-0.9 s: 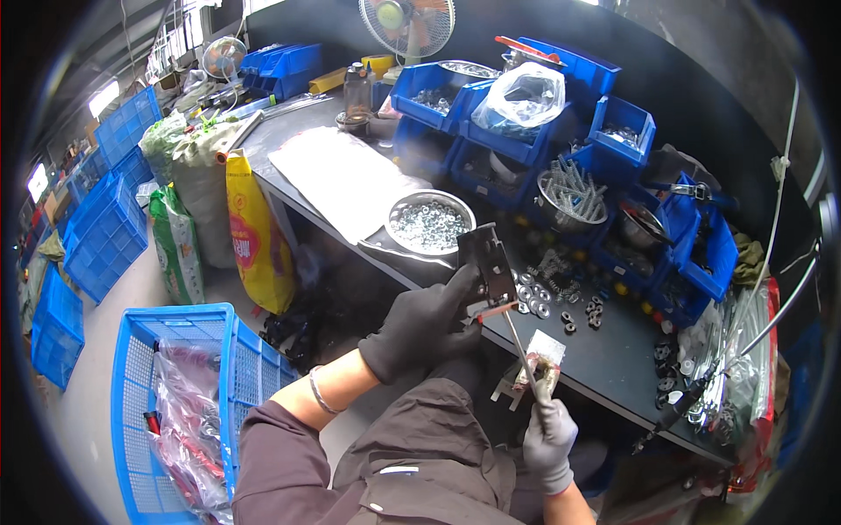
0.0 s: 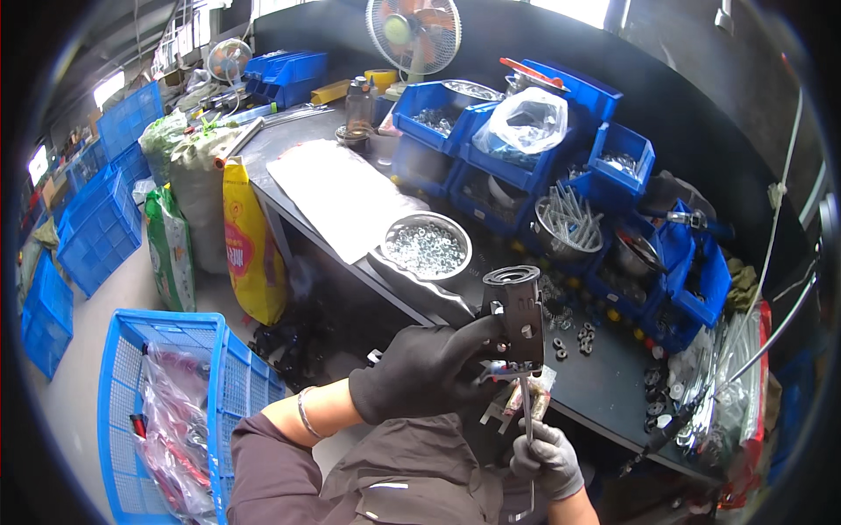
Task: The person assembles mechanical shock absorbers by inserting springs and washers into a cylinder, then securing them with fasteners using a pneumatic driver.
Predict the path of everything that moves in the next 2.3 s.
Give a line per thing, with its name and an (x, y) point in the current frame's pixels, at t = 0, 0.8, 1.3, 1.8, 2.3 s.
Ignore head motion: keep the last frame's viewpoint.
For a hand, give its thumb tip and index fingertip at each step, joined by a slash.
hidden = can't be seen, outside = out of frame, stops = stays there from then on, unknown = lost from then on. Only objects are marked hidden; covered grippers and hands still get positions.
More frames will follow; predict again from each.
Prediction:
black metal assembly with handle and steel rod: (515, 325) (486, 440) (505, 430) stops
left hand: (494, 383)/(505, 321) (479, 461)/(476, 445) (489, 466)/(485, 453) (483, 453)/(480, 450) (541, 305)/(547, 297)
right hand: (532, 444)/(516, 421) (506, 448)/(518, 428) (509, 425)/(537, 393) (507, 420)/(536, 394) (497, 431)/(530, 403)

